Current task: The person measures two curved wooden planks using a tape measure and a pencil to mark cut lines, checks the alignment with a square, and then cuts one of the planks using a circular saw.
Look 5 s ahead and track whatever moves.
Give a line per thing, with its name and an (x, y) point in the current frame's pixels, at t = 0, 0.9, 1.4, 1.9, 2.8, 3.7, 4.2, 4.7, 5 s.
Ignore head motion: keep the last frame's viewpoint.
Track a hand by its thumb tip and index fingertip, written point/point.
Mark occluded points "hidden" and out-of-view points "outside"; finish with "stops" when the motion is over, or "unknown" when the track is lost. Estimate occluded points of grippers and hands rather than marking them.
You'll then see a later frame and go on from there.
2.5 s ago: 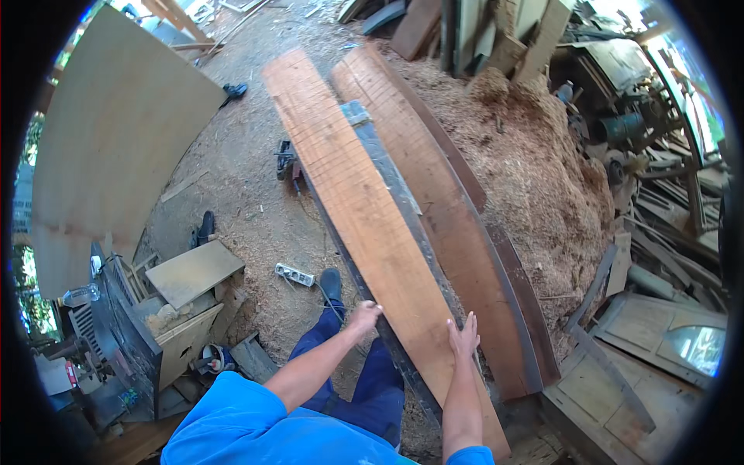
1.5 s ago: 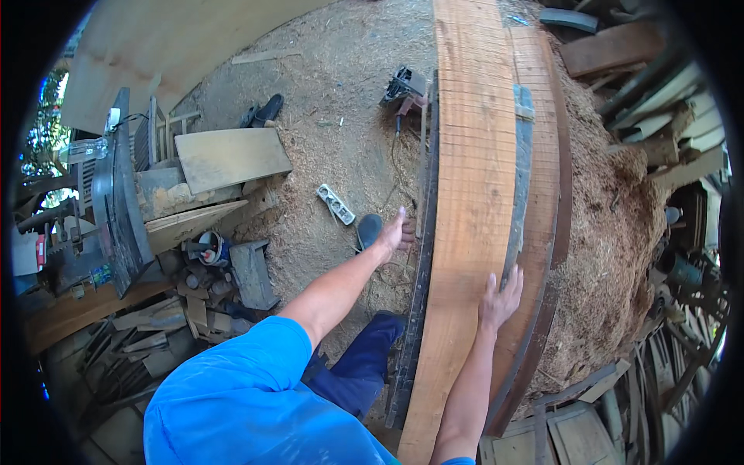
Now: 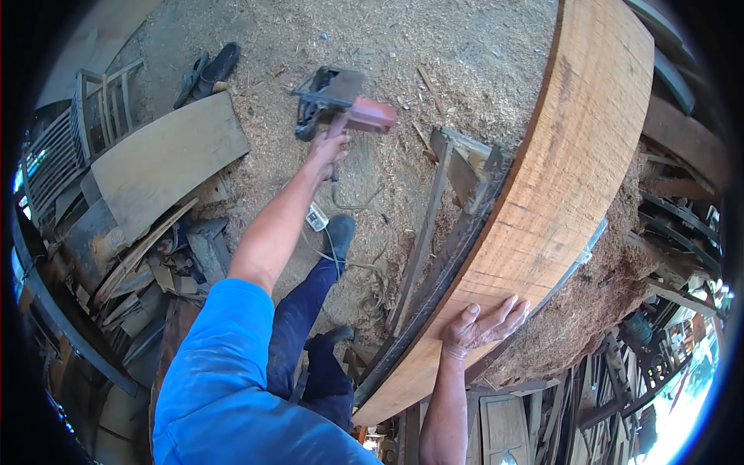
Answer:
red and black circular saw: (343, 107) (296, 144) stops
long light wooden plank: (546, 203) (523, 253) (487, 423) (429, 313) (398, 408) outside stops
dark wooden sawhorse bench: (465, 238) (465, 238) (426, 281) (350, 289) (308, 336) stops
left hand: (348, 140)/(342, 132) (347, 217)/(336, 204) (417, 273)/(424, 281) (343, 228)/(371, 241) (305, 325)/(306, 313) (324, 408)/(321, 396) unknown
right hand: (476, 306)/(517, 298) (479, 300)/(518, 295) (478, 355)/(465, 346) (443, 338)/(434, 326) (380, 379)/(403, 381) (371, 386)/(375, 385) (376, 399)/(378, 398) (341, 392)/(344, 386) (341, 429)/(338, 408)

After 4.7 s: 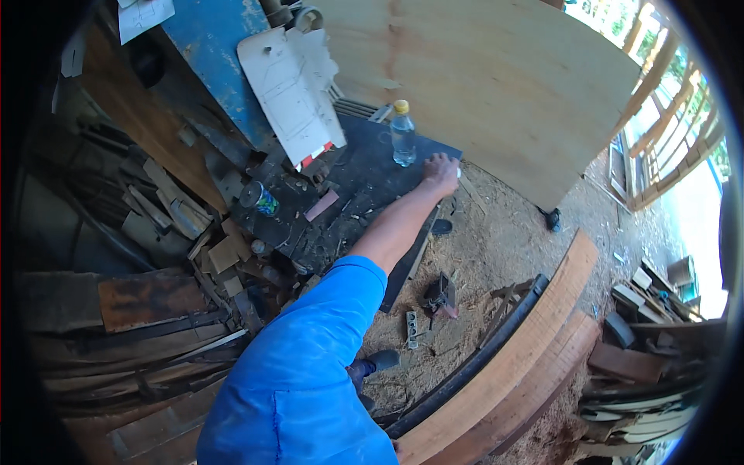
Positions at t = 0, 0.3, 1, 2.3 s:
tape measure with blue blade: (453, 172) (510, 295) (396, 440) (400, 377)
left hand: (455, 183)/(452, 162) (508, 307)/(509, 305) (388, 441)/(417, 437) (411, 377)/(403, 376)
right hand: (392, 441)/(391, 440) (469, 417)/(463, 410) (405, 433)/(397, 427) (389, 431)/(384, 429)

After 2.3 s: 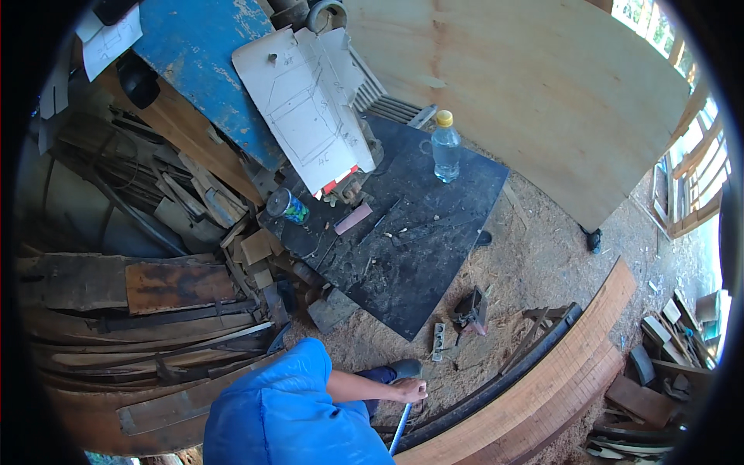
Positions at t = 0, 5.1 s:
tape measure with blue blade: (416, 395) outside
right hand: (397, 445)/(393, 442) outside

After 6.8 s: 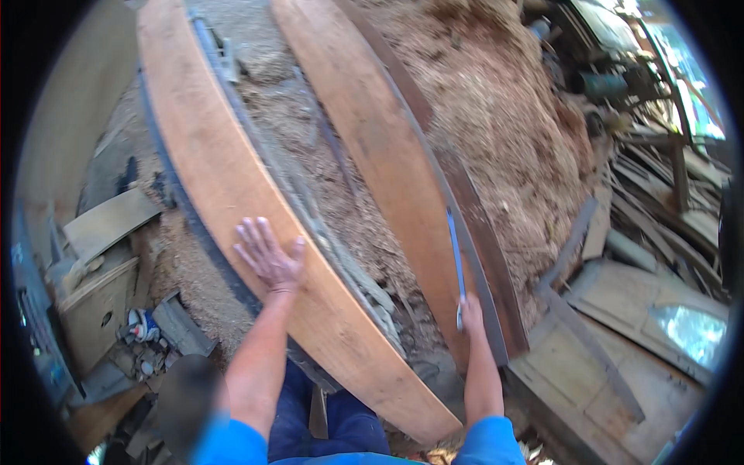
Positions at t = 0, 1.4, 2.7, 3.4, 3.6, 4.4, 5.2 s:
tape measure with blue blade: (463, 316) (438, 281) (450, 362) (442, 348) (429, 338) (410, 327) (418, 317)
left hand: (302, 236)/(262, 216) (271, 221)/(240, 201) (229, 194)/(206, 175) (285, 229)/(251, 211) (296, 232)/(258, 214) (315, 238)/(274, 216) (321, 238)/(283, 210)
right hand: (464, 301)/(462, 305) (438, 277)/(440, 276) (461, 356)/(459, 353) (452, 333)/(445, 331) (437, 324)/(431, 316) (404, 318)/(424, 314) (408, 306)/(425, 302)

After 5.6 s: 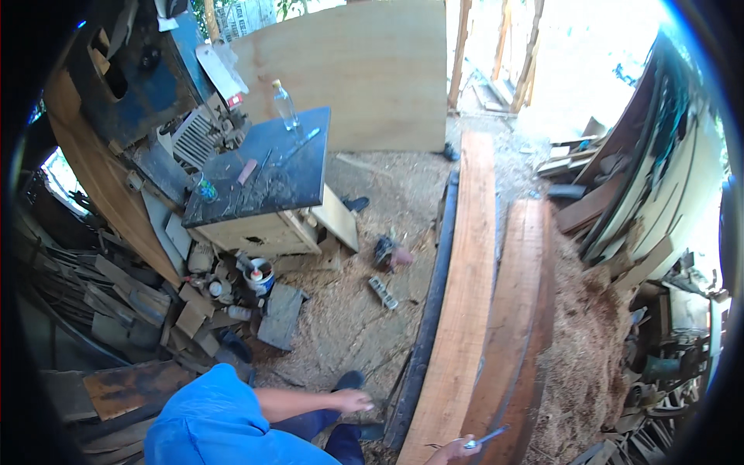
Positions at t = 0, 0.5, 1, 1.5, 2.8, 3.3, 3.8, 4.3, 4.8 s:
tape measure with blue blade: (470, 445) (383, 437) (368, 411) (354, 354) (410, 402) (377, 363) (378, 329) (408, 325) (439, 410)
orange pencil: hidden hidden hidden hidden hidden hidden hidden (416, 372) (280, 431)
left hand: (377, 411)/(371, 408) (383, 451)/(392, 446) (368, 421)/(379, 414) (350, 364)/(356, 362) (408, 402)/(405, 395) (372, 365)/(370, 364) (371, 329)/(374, 331) (403, 327)/(404, 326) (436, 416)/(435, 409)
right hand: (470, 441)/(477, 445) (385, 438)/(385, 436) outside outside (316, 464)/(313, 463) outside unknown

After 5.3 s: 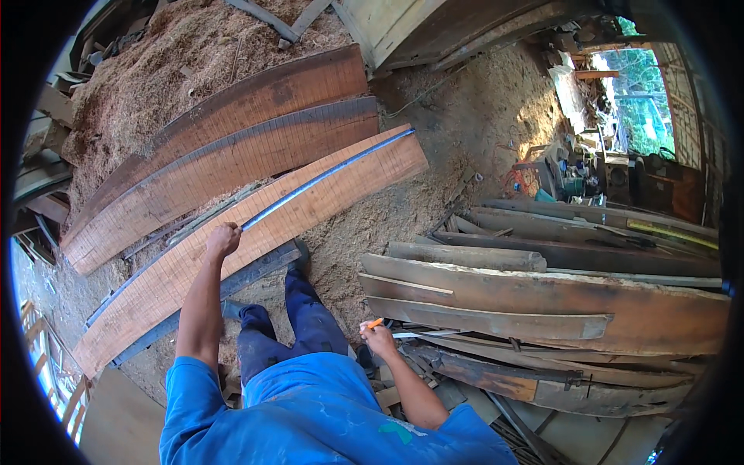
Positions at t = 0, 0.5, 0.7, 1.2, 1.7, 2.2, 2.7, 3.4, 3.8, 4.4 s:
tape measure with blue blade: (234, 230) (203, 246) (177, 265) (163, 265) stops
orange pencil: (374, 324) (366, 320) (309, 313) (238, 248) (216, 247) (234, 233) (229, 233) (226, 232) (227, 233) (232, 229)
left hand: (239, 229)/(238, 233) (207, 241)/(202, 246) (182, 256)/(177, 262) (168, 261)/(165, 265) stops
right hand: (362, 328)/(361, 328) (353, 328)/(358, 328) (308, 323)/(314, 327) (243, 262)/(244, 246) (224, 258)/(221, 246) (239, 244)/(238, 230) (235, 247)/(233, 233) (234, 247)/(233, 233) (235, 249)/(232, 235) (240, 244)/(238, 230)

